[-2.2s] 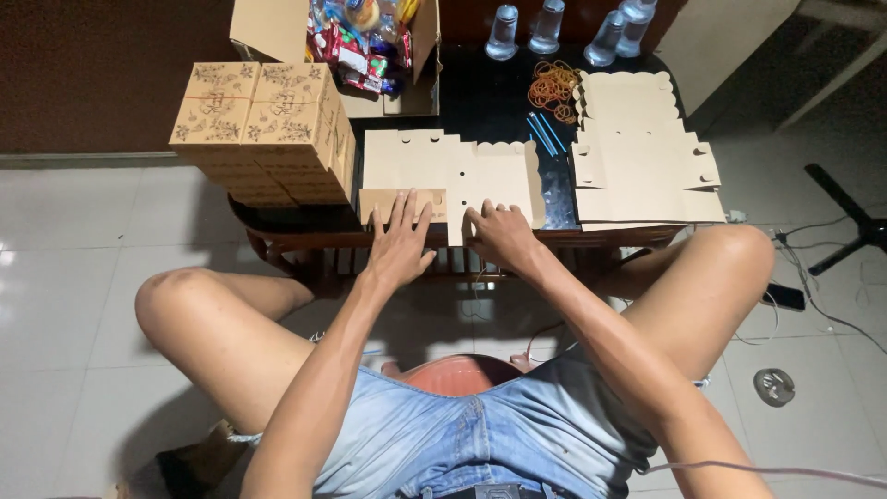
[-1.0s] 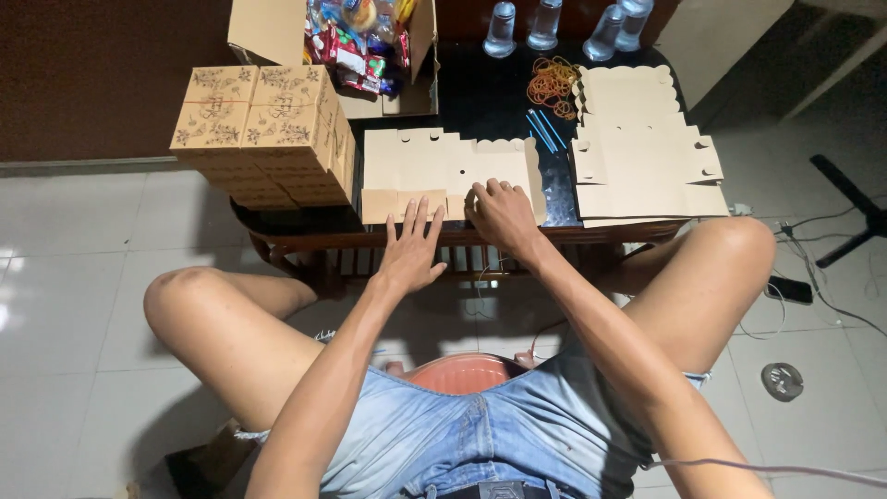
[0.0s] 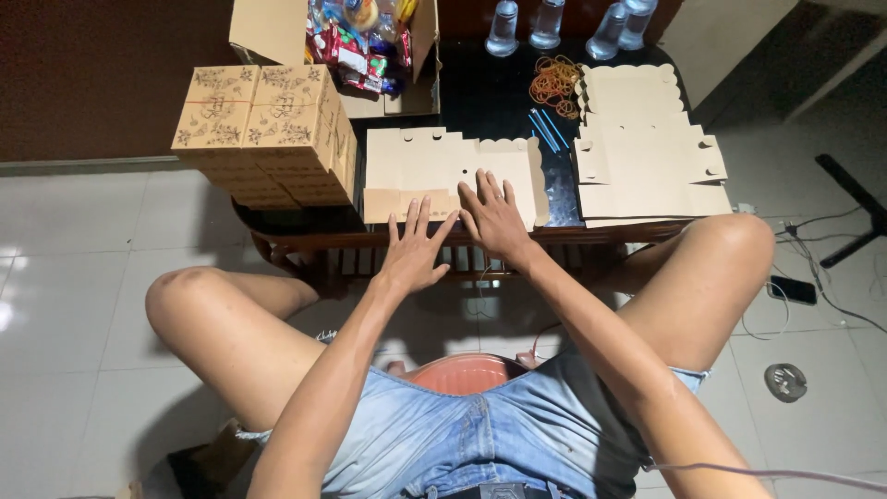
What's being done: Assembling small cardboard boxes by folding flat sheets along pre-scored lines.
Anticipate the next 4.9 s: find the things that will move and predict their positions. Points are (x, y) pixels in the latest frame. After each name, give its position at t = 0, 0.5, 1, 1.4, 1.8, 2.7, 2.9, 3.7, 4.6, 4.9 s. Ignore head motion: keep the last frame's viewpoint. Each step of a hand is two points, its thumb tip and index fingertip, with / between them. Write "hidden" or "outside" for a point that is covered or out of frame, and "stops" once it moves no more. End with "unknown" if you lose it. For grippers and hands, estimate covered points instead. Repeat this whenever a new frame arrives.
left hand: (448, 268)/(457, 213) (448, 267)/(457, 213) (453, 261)/(455, 212) (463, 275)/(462, 216) (467, 272)/(460, 218) (465, 254)/(460, 216) (465, 247)/(460, 215) (455, 239)/(442, 218) (463, 242)/(456, 222) (471, 254)/(475, 216)
right hand: (458, 212)/(458, 185) (456, 212)/(461, 183) (469, 214)/(462, 182) (489, 233)/(473, 200) (489, 266)/(473, 217) (481, 269)/(464, 211) (480, 266)/(465, 211) (504, 232)/(498, 211) (494, 207)/(502, 200) (489, 212)/(494, 209)

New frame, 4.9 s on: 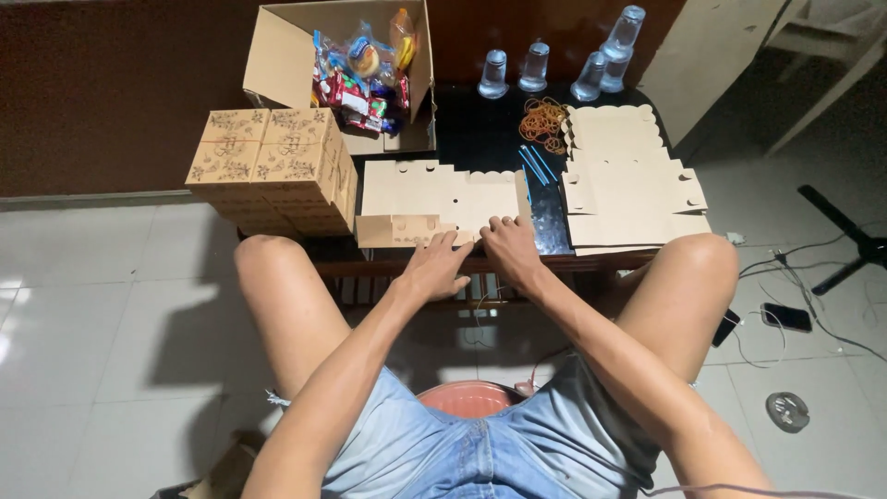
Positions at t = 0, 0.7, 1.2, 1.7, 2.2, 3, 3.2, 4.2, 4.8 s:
flat die-cut cardboard box sheet: (445, 205) (443, 205) (443, 203) (443, 204) (442, 205) (446, 206) (446, 205) (449, 228) (454, 227)
left hand: (466, 280)/(470, 245) (469, 283)/(475, 244) (468, 282)/(473, 244) (468, 283)/(471, 246) (466, 275)/(466, 242) (416, 252)/(415, 235) (423, 252)/(425, 252) (481, 261)/(477, 259) (495, 271)/(503, 243)
right hand: (484, 241)/(488, 238) (501, 267)/(508, 255) (516, 253)/(518, 247) (525, 245)/(525, 236) (527, 239)/(522, 231) (535, 210)/(527, 213) (529, 202)/(527, 188) (480, 208)/(486, 220) (491, 202)/(497, 202)

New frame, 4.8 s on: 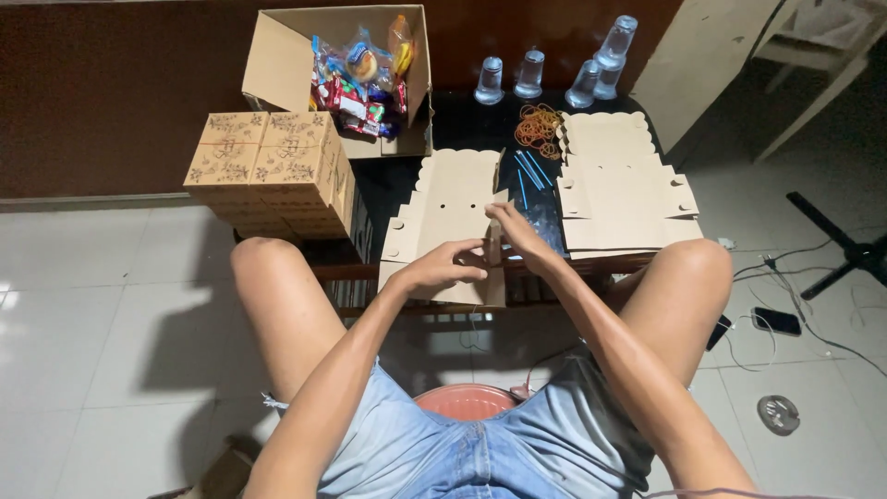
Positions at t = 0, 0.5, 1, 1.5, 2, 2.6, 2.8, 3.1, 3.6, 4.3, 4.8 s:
flat die-cut cardboard box sheet: (450, 230) (478, 244) (478, 261) (468, 225) (464, 217) stops
left hand: (491, 273)/(499, 245) (451, 242)/(461, 220) (417, 290)/(457, 243) (449, 270)/(442, 236) (449, 264)/(441, 236) (390, 260)/(406, 229) (385, 254)/(400, 231) (385, 245)/(392, 239) (387, 248)/(393, 222) stops
right hand: (487, 205)/(493, 205) (520, 228)/(504, 213) (511, 233)/(502, 220) (494, 227)/(492, 203) (458, 285)/(450, 239) (469, 284)/(455, 240) (469, 282)/(455, 240) (468, 282)/(460, 248) (448, 300)/(427, 250) (452, 298)/(436, 259) (452, 300)/(431, 254)

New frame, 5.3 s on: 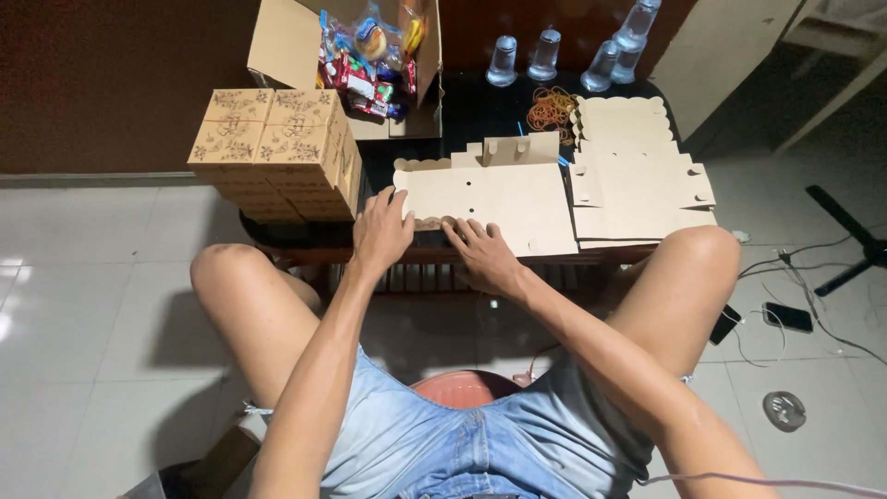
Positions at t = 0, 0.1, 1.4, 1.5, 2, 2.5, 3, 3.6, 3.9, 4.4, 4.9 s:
left hand: (411, 213)/(405, 192) (417, 216)/(413, 194) (440, 272)/(430, 227) (441, 272)/(429, 229) (448, 268)/(437, 227) (464, 284)/(465, 238) (472, 273)/(464, 232) (478, 267)/(462, 233) (472, 262)/(455, 231) (471, 264)/(454, 235) (486, 258)/(485, 228)
right hand: (459, 273)/(445, 226) (460, 274)/(445, 226) (476, 251)/(469, 239) (474, 247)/(469, 241) (470, 227)/(470, 228) (470, 228)/(471, 209) (463, 223)/(479, 197) (482, 221)/(488, 196) (468, 234)/(483, 205) (497, 253)/(494, 229) (506, 220)/(506, 208)

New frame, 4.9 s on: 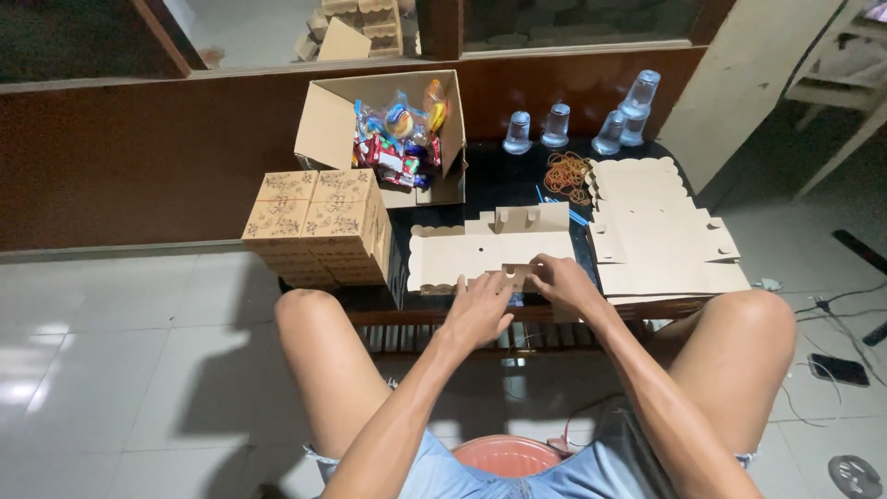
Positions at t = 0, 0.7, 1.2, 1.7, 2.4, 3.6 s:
left hand: (512, 317)/(510, 288) (508, 333)/(511, 289) stops
right hand: (529, 278)/(528, 267) (518, 275)/(529, 273) (525, 256)/(521, 265) (525, 278)/(527, 273) (509, 286)/(527, 257) (533, 285)/(544, 255)

